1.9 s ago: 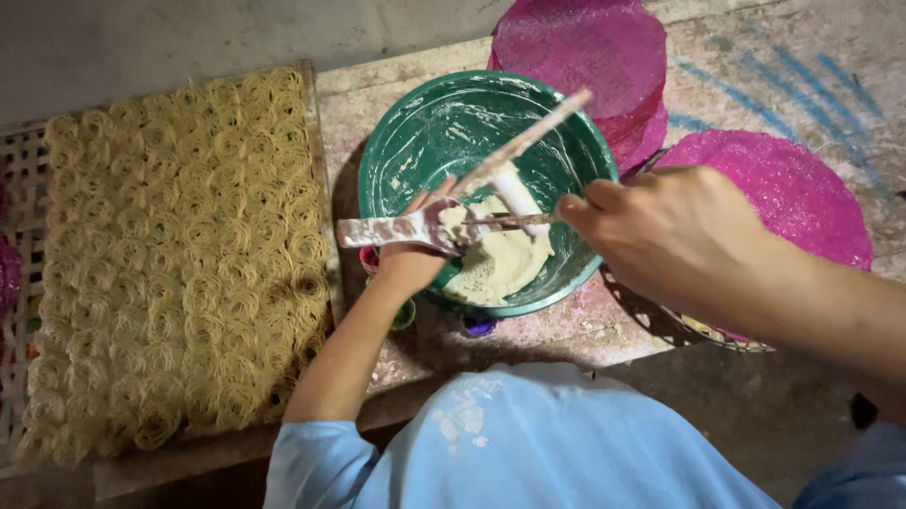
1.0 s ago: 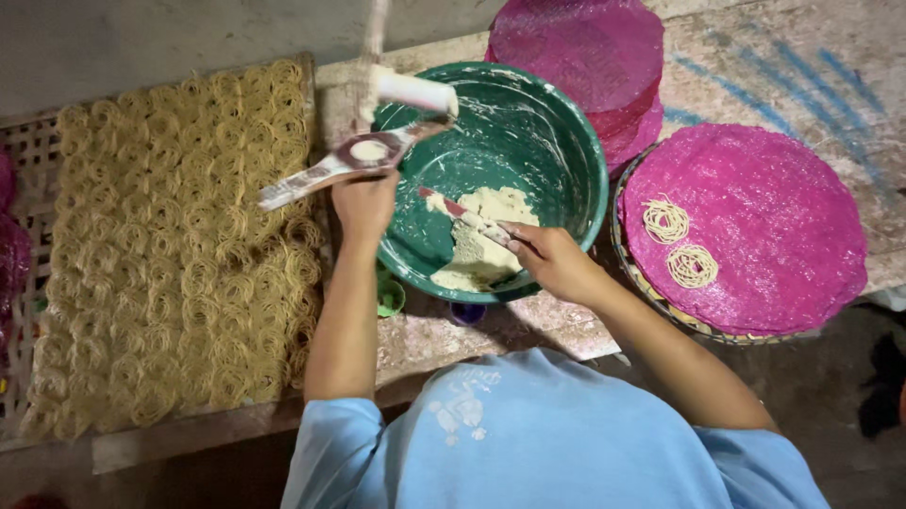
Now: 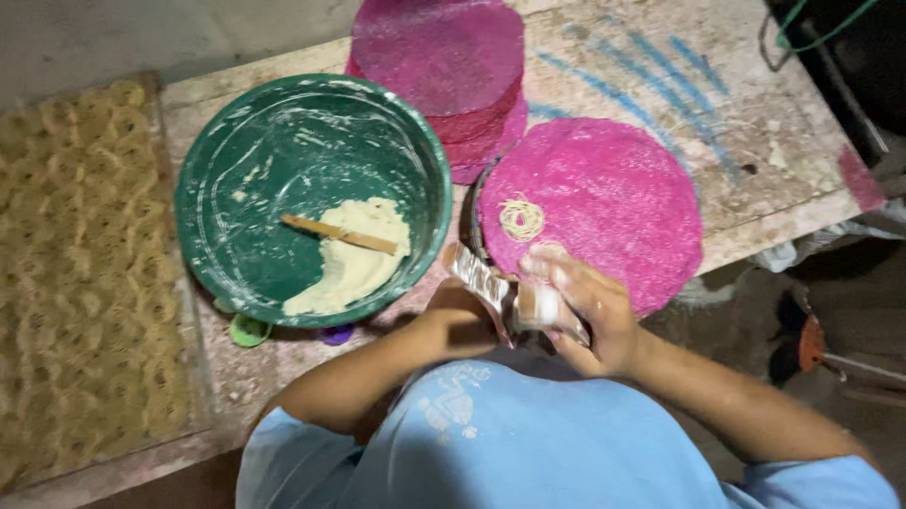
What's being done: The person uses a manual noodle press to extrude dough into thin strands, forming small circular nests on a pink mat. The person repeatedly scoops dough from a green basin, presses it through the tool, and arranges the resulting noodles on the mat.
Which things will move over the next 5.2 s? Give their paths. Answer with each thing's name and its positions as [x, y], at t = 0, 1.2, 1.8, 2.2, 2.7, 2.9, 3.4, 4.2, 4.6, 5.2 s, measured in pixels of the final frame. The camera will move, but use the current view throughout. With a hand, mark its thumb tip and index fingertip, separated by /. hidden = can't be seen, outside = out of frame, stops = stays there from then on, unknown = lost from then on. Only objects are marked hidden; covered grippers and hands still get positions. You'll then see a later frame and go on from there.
wooden noodle press: [527, 301] [678, 242] [692, 246] [590, 286] [573, 236] [583, 237] [580, 222] [606, 177] [629, 216] [569, 222]
pink mat on round woven tray: [590, 215] [581, 223] [574, 223] [605, 222] [605, 222] [605, 222] [605, 222] [584, 222] [591, 244] [601, 240]
left hand: [512, 346]/[519, 322] [491, 289]/[504, 256] [515, 320]/[529, 303] [480, 187]/[538, 151] [465, 181]/[482, 166] [475, 178]/[487, 172] [471, 162]/[487, 157] [485, 234]/[491, 212] [504, 292]/[485, 266] [445, 182]/[467, 182]
right hand: [546, 337]/[551, 276] [695, 328]/[645, 286] [708, 334]/[654, 282] [671, 305]/[608, 335] [636, 259]/[625, 289] [643, 254]/[641, 301] [637, 241]/[645, 281] [650, 208]/[618, 235] [686, 241]/[647, 263] [625, 226]/[632, 268]

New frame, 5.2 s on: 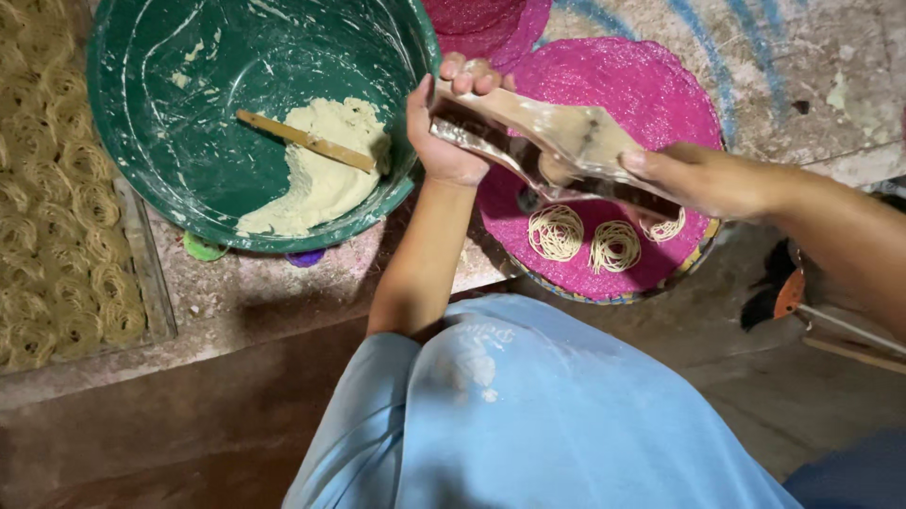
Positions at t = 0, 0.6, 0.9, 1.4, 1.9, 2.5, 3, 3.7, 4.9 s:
wooden noodle press: [566, 146] [537, 136] [560, 132] [560, 117] [662, 95] [751, 156] [835, 234] [826, 180] [589, 83]
pink mat on round woven tray: [600, 170] [600, 170] [600, 170] [600, 170] [600, 170] [600, 170] [582, 170] [610, 99] [635, 95]
small noodle nest: hidden [513, 187] [513, 187] [513, 187] [514, 183] [393, 125] hidden hidden hidden
left hand: [421, 76]/[447, 80] [404, 72]/[422, 79] [425, 71]/[444, 74] [480, 122]/[499, 137] [513, 199]/[510, 171] [395, 146]/[387, 113] [487, 253]/[498, 226] [533, 198]/[525, 156] [446, 4]/[479, 29]
right hand: [631, 159]/[628, 208] [589, 156]/[603, 194] [611, 144]/[621, 167] [607, 141]/[611, 167] [717, 150]/[643, 167] [803, 228]/[716, 192] [865, 320]/[782, 251] [862, 253]/[769, 215] [643, 93]/[648, 123]

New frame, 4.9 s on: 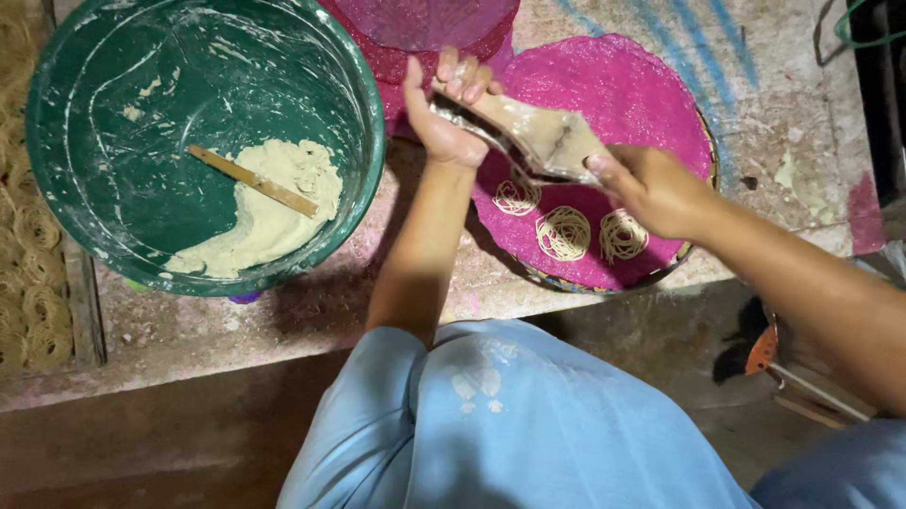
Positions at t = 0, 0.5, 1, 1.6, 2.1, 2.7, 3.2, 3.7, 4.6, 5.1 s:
wooden noodle press: [545, 144] [551, 129] [571, 110] [524, 93] [530, 89] [546, 58] [581, 12] [429, 307] [220, 142] [182, 176]
wooden spatula: [252, 180] [252, 180] [252, 180] [252, 180] [252, 180] [252, 180] [252, 180] hidden hidden [286, 120]
left hand: [411, 60]/[442, 85] [421, 47]/[456, 60] [487, 168]/[477, 126] [402, 10]/[442, 42] [401, 14]/[446, 39] [472, 33]/[511, 70] [484, 91]/[470, 37] [413, 300]/[457, 284] [222, 198]/[244, 189] [216, 178]/[170, 133]
right hand: [594, 160]/[603, 185] [599, 148]/[609, 152] [613, 139]/[610, 155] [574, 109]/[582, 142] [582, 97]/[592, 134] [588, 70]/[593, 102] [603, 51]/[600, 60] [536, 328]/[536, 214] [284, 72]/[246, 20] [335, 164]/[339, 160]

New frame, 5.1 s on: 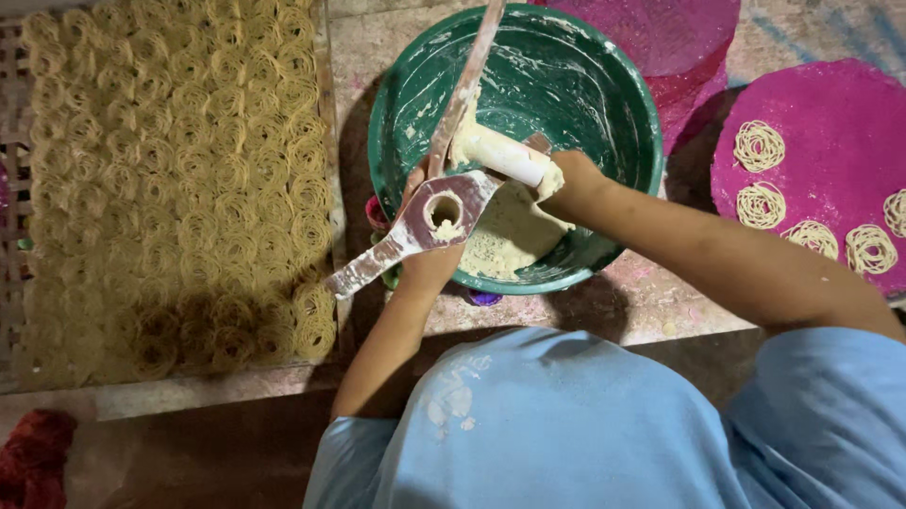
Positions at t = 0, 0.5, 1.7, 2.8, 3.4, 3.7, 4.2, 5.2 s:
wooden noodle press: [450, 195] [458, 191] [492, 184] [500, 171] [483, 170] [458, 161] [389, 86] [808, 285]
wooden spatula: [538, 146] [543, 219] [540, 210] [565, 187] [522, 191] [527, 186] [498, 188] [491, 191]
left hand: [475, 198]/[451, 157] [479, 196]/[450, 148] [497, 197]/[502, 156] [500, 190]/[482, 111] [497, 190]/[504, 147] [471, 177]/[459, 128] [414, 115]/[406, 104] [749, 329]/[752, 290]
right hand: [527, 185]/[526, 181] [557, 244]/[556, 240] [598, 225]/[580, 206] [573, 196]/[576, 192] [573, 188]/[558, 171] [577, 205]/[569, 180] [535, 216]/[526, 193] [889, 374]/outside

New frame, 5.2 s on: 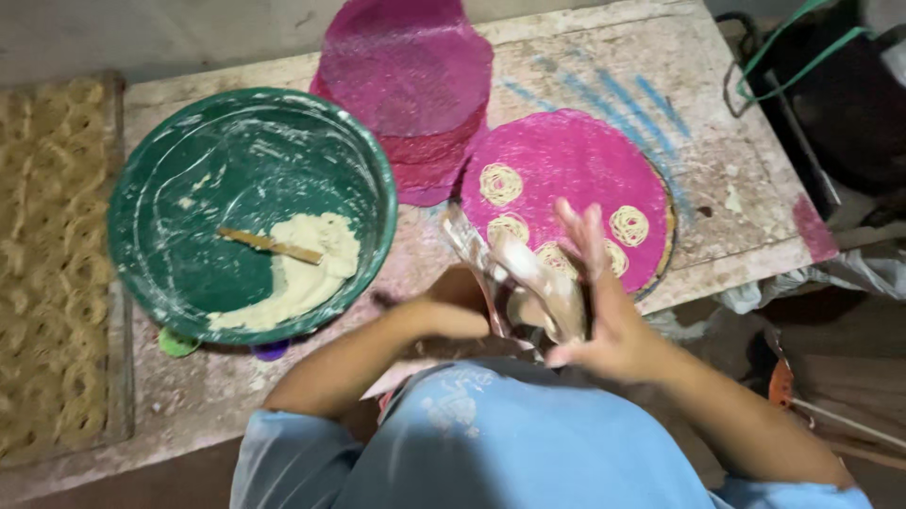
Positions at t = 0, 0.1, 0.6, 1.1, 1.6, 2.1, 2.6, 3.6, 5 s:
wooden noodle press: [527, 294] [556, 267] [703, 261] [651, 230] [556, 255] [533, 218] [539, 212] [576, 233] [609, 210]
pink mat on round woven tray: [569, 206] [569, 206] [557, 220] [550, 229] [568, 226] stops
left hand: [515, 343]/[523, 307] [527, 312]/[542, 273] [478, 145]/[484, 146] [470, 287]/[453, 268] [433, 188]/[488, 143] [432, 164]/[444, 164] [433, 155]/[447, 158] [460, 162]/[511, 149] [546, 160]/[576, 187]
right hand: [558, 361]/[607, 224] [608, 339]/[559, 275] [674, 343]/[655, 296] [665, 315]/[663, 258] [618, 263]/[588, 310] [585, 239]/[587, 286] [587, 231]/[601, 273] [631, 245]/[616, 294] [650, 228]/[656, 266]

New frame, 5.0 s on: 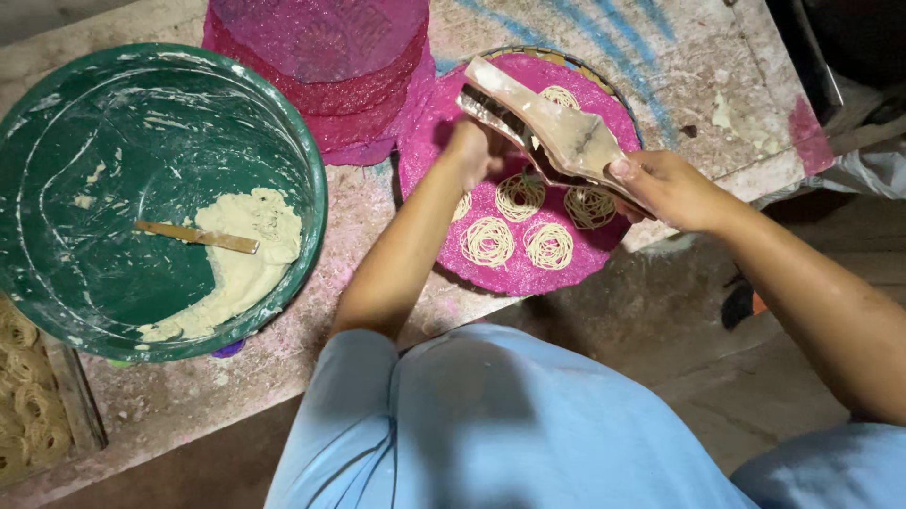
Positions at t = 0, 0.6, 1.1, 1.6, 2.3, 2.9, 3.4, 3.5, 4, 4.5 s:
wooden noodle press: [569, 146] [590, 127] [551, 107] [555, 105] [580, 69] [487, 112] [478, 103] [484, 113] [506, 85] [547, 51]
left hand: [495, 90]/[533, 118] [495, 138]/[493, 116] [425, 16]/[463, 46] [437, 20]/[466, 45] [500, 82]/[510, 89] [353, 40]/[387, 71] [347, 45]/[382, 66] [354, 58]/[388, 77] [412, 57]/[462, 77] [443, 128]/[445, 110]
right hand: [615, 164]/[625, 205] [638, 155]/[629, 198] [601, 122]/[608, 165] [600, 117]/[615, 168] [623, 95]/[627, 129] [537, 121]/[550, 149] [522, 108]/[534, 134] [530, 116]/[552, 152] [555, 90]/[568, 123] [592, 80]/[590, 114]

